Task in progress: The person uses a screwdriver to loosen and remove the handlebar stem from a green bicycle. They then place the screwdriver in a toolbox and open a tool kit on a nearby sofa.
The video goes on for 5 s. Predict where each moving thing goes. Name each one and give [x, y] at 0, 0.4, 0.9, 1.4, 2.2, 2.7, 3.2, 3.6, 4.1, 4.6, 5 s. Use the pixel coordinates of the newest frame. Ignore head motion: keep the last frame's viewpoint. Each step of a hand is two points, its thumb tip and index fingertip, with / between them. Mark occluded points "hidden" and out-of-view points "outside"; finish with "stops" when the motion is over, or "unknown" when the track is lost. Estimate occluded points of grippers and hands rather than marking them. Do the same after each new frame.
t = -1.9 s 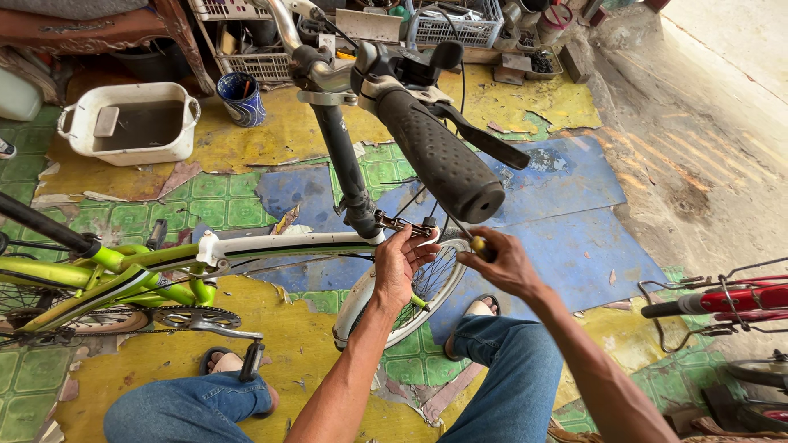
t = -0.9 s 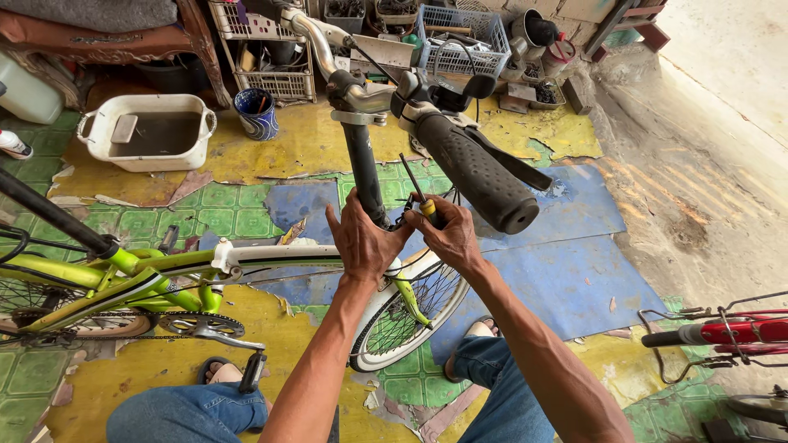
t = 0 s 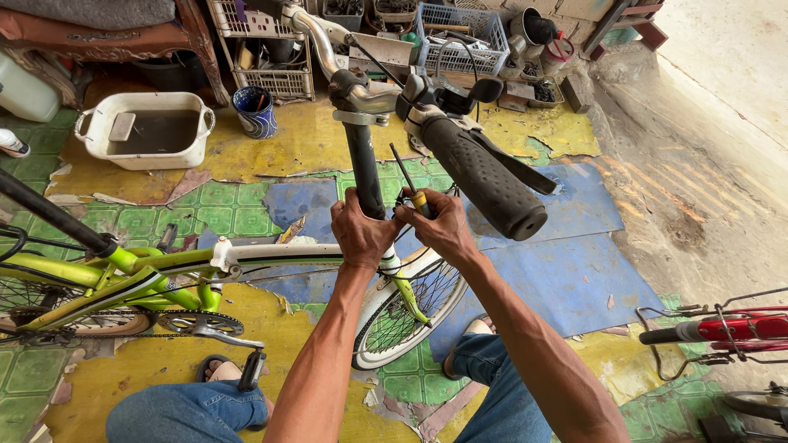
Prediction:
green and white folding bicycle: [261, 253] [258, 255] [255, 260] [254, 253] [251, 256] [258, 260] [262, 252] [249, 240] stops
yellow and black screwdriver: [417, 197] [414, 193] [414, 193] [403, 189] [493, 258] [430, 260] [412, 251] [407, 241] stops
left hand: [404, 208]/[371, 202] [399, 203]/[369, 199] [387, 162]/[364, 171] [384, 139]/[375, 162] [351, 132]/[349, 149] [350, 143]/[353, 153] [319, 131]/[314, 142] [280, 139]/[280, 152] [300, 172]/[301, 178] [310, 188]/[300, 184] [312, 155]/[307, 149]
right hand: [399, 209]/[404, 196] [391, 207]/[394, 192] [393, 198]/[391, 198] [383, 196]/[395, 212] [474, 261]/[469, 265] [414, 266]/[414, 254] [395, 255]/[397, 243] [389, 245]/[392, 239] stops

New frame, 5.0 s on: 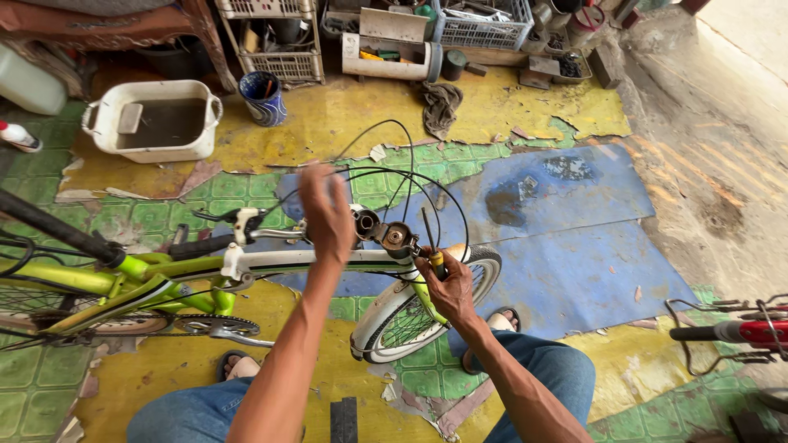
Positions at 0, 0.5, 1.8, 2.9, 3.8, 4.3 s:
green and white folding bicycle: [268, 261] [270, 264] [269, 280] [271, 268] [266, 271] [261, 277]
yellow and black screwdriver: [436, 256] [438, 269] [445, 316] [445, 316] [428, 326] [375, 378]
left hand: [338, 171]/[332, 163] [402, 280]/[393, 248] [381, 323]/[365, 283] [341, 262]/[337, 248] [347, 293]/[348, 282] [364, 378]/[374, 374]
right hand: [418, 260]/[422, 253] [420, 274]/[426, 264] [429, 321]/[429, 323] [430, 322]/[427, 322] [411, 333]/[410, 328] [368, 384]/[376, 366]

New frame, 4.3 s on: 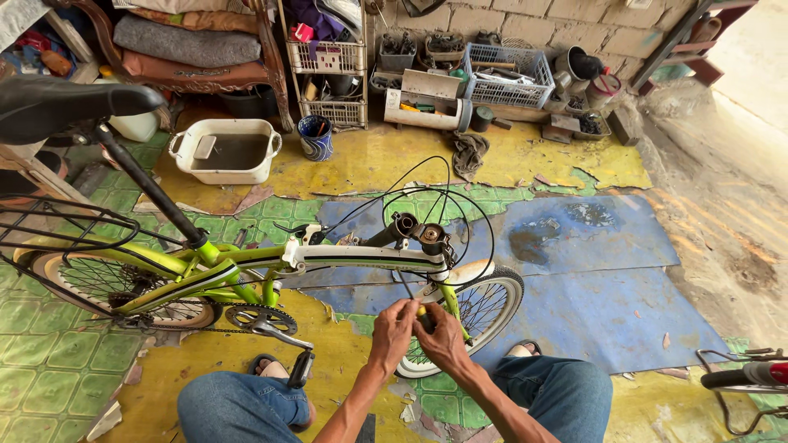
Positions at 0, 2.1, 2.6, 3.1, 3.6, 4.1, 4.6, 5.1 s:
yellow and black screwdriver: [421, 311] hidden [382, 349] [383, 268] [429, 248] [413, 255] [394, 246] [393, 232]
small green bottle: hidden outside [416, 356] [469, 295] [461, 250] [443, 260] [455, 241] [428, 209]
left hand: [415, 300]/[421, 306] [161, 413]/[138, 408] [415, 344]/[409, 331] [406, 253]/[406, 273] [451, 246]/[452, 233] [436, 251]/[437, 246] [414, 236]/[415, 235] [409, 226]/[407, 215]
right hand: [414, 319]/[420, 309] [289, 405]/[289, 369] [415, 371]/[410, 345] [466, 310]/[462, 300] [459, 263]/[461, 246] [444, 272]/[441, 257] [450, 252]/[452, 233] [440, 215]/[432, 200]

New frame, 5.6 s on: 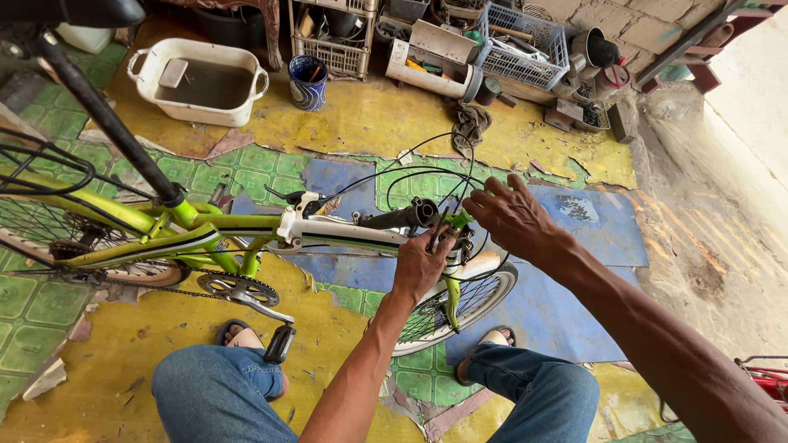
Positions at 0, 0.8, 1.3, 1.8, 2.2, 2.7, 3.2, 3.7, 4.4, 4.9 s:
small green bottle: [464, 215] [464, 221] [461, 215] [464, 224] [464, 223] [459, 227] [463, 225] [469, 224] [481, 224] [477, 236]
left hand: [453, 238]/[451, 228] [452, 241]/[450, 229] [454, 244]/[446, 228] [456, 246]/[450, 231] [456, 247]/[449, 233] [455, 246]/[449, 236] [458, 248]/[450, 236] [459, 248]/[452, 235] [466, 251]/[457, 234] [459, 254]/[451, 238]
right hand: [490, 218]/[468, 204] [487, 221]/[470, 207] [485, 217]/[468, 208] [493, 224]/[470, 212] [489, 224]/[466, 212] [484, 223]/[461, 209] [491, 224]/[471, 213] [496, 224]/[474, 213] [509, 222]/[490, 214] [495, 234]/[490, 226]

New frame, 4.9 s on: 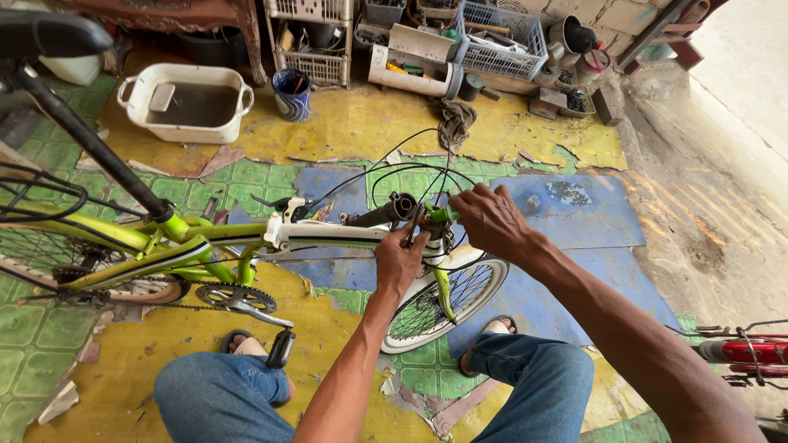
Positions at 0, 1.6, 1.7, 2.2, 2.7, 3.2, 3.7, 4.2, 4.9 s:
green and white folding bicycle: [307, 234] [317, 230] [317, 230] [317, 230] [317, 230] [317, 230] [324, 221] [319, 224] [317, 229]
yellow and black screwdriver: [410, 234] hidden hidden outside [207, 440] [385, 272] [411, 217] [428, 200] [425, 213]
right hand: [462, 210]/[456, 203] [312, 393]/[310, 318] [315, 391]/[312, 321] [331, 383]/[327, 321] [373, 429]/[361, 373] [472, 301]/[485, 278] [458, 266]/[470, 265] [446, 275]/[456, 276] [501, 274]/[526, 245]

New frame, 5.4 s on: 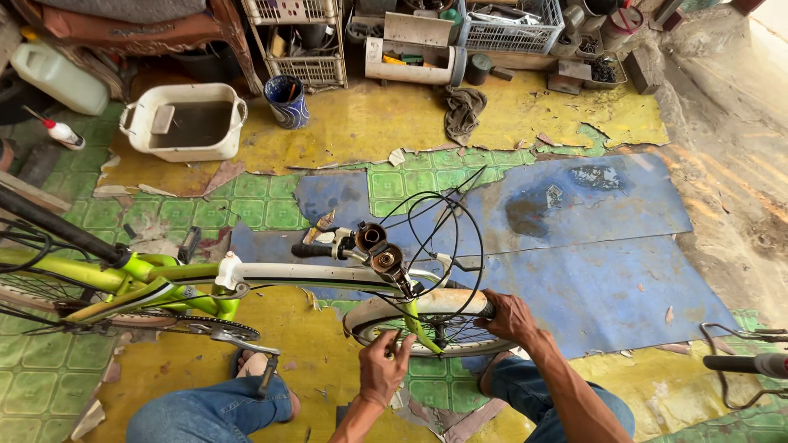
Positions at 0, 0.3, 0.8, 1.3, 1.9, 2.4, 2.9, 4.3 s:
yellow and black screwdriver: [396, 343] [402, 329] [399, 325] [395, 329] stops
left hand: [414, 334]/[404, 336] [420, 318]/[400, 317] [417, 316]/[396, 307] [412, 317]/[393, 306] stops
right hand: [473, 322]/[480, 300] [468, 321]/[473, 301] [466, 328]/[473, 311] [463, 338]/[476, 323] [461, 336]/[478, 324] [460, 336]/[475, 324] [460, 337]/[479, 327] [453, 333]/[465, 320]

